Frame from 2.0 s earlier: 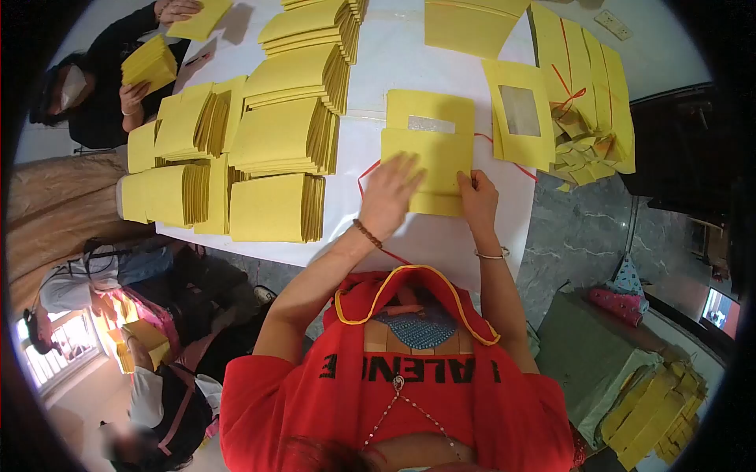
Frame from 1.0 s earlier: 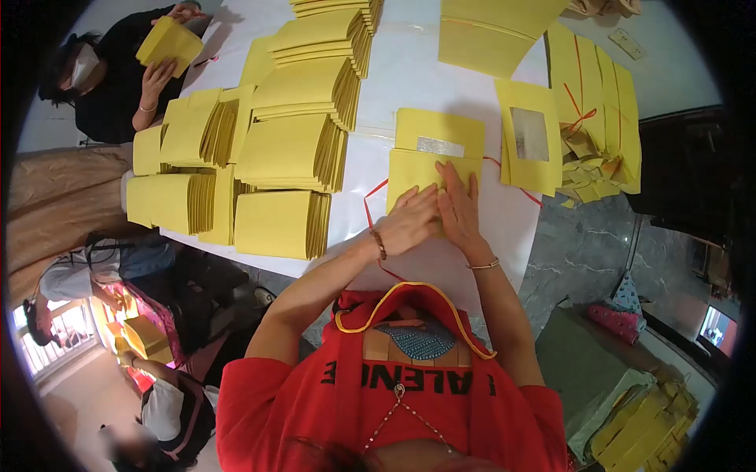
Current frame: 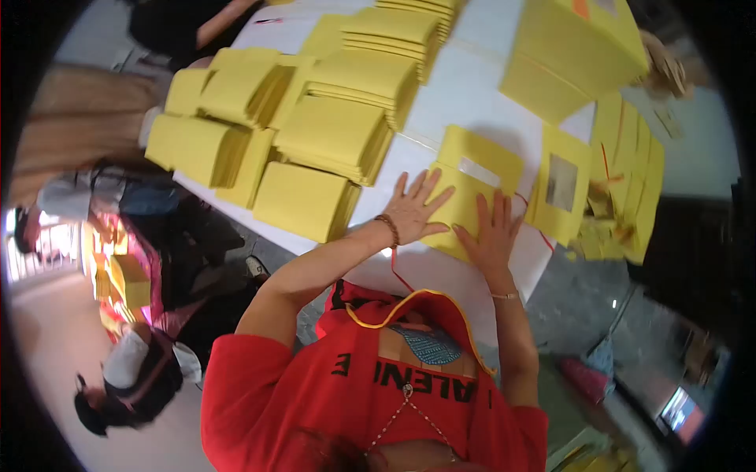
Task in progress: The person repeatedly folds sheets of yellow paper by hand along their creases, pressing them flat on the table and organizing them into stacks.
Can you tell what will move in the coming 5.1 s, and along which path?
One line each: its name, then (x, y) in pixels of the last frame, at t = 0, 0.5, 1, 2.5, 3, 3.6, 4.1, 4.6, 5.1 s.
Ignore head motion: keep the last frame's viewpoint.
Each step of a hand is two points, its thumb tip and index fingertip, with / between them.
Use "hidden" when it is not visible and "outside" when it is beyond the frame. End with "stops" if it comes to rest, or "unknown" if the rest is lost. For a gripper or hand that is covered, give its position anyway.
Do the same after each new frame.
folded yellow paper sheet: (465, 216) (460, 214) (463, 247) (294, 204) (309, 188) (304, 196) (299, 216) (318, 246) (320, 245)
stack of folded yellow papers: (305, 202) (305, 202) (305, 202) (305, 202) (311, 193) (305, 201) (300, 218) (321, 223) (322, 228)
left hand: (444, 229)/(451, 187) (456, 232)/(466, 210) (444, 251)/(461, 236) (268, 217)/(257, 212) (284, 200)/(275, 192) (285, 206)/(272, 198) (275, 237)/(276, 209) (287, 277)/(277, 205) (303, 257)/(287, 198)
right hand: (459, 228)/(483, 197) (477, 226)/(483, 201) (515, 268)/(480, 246) (325, 235)/(327, 218) (336, 212)/(351, 199) (333, 223)/(350, 203) (329, 249)/(366, 206) (346, 253)/(357, 209) (340, 256)/(354, 213)

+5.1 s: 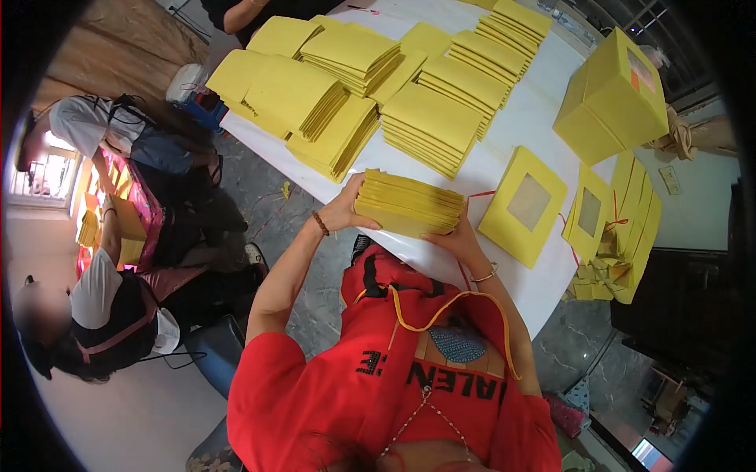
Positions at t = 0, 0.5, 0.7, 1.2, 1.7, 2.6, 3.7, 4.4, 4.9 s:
folded yellow paper sheet: (402, 221) (417, 209) (424, 203) hidden hidden hidden (430, 212) (398, 170) (396, 170)
stack of folded yellow papers: (409, 204) (404, 203) (425, 200) (498, 201) (489, 204) (476, 206) (429, 213) (399, 173) (396, 173)
left hand: (376, 231)/(375, 168) (383, 211)/(385, 183) (393, 224)/(395, 181) (482, 208)/(479, 152) (474, 196)/(481, 163) (470, 188)/(461, 166) (395, 209)/(384, 191) (364, 168)/(351, 162) (381, 189)/(348, 176)
right hand: (424, 234)/(443, 197) (422, 225)/(452, 185) (441, 227)/(461, 192) (510, 227)/(488, 212) (497, 225)/(476, 211) (489, 224)/(468, 211) (446, 234)/(454, 211) (416, 194)/(423, 178) (417, 196)/(428, 180)

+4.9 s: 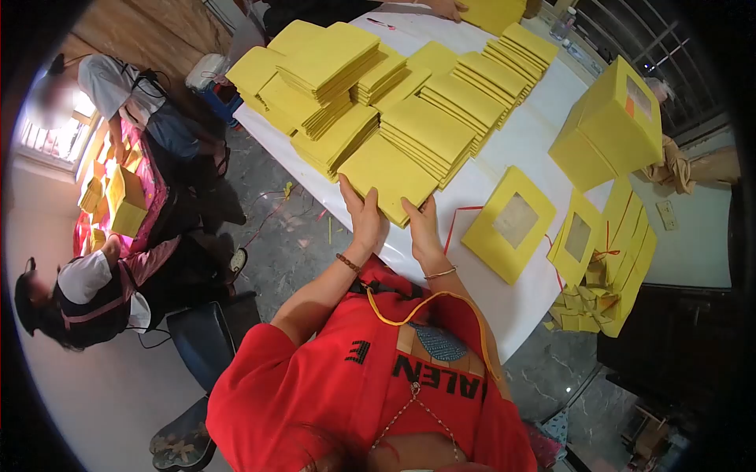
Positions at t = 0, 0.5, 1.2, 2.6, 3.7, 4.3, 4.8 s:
left hand: (372, 191)/(343, 176) (373, 186)/(345, 173) (420, 249)/(422, 238) (479, 226)/(480, 205) (474, 262)/(488, 252) (482, 256)/(486, 249) (484, 247)/(482, 243)
right hand: (405, 200)/(418, 188) (436, 230)/(451, 212) (609, 360)/(596, 338) (520, 258)/(536, 251) (516, 275)/(519, 268) (522, 276)/(517, 270) (514, 277)/(517, 270)

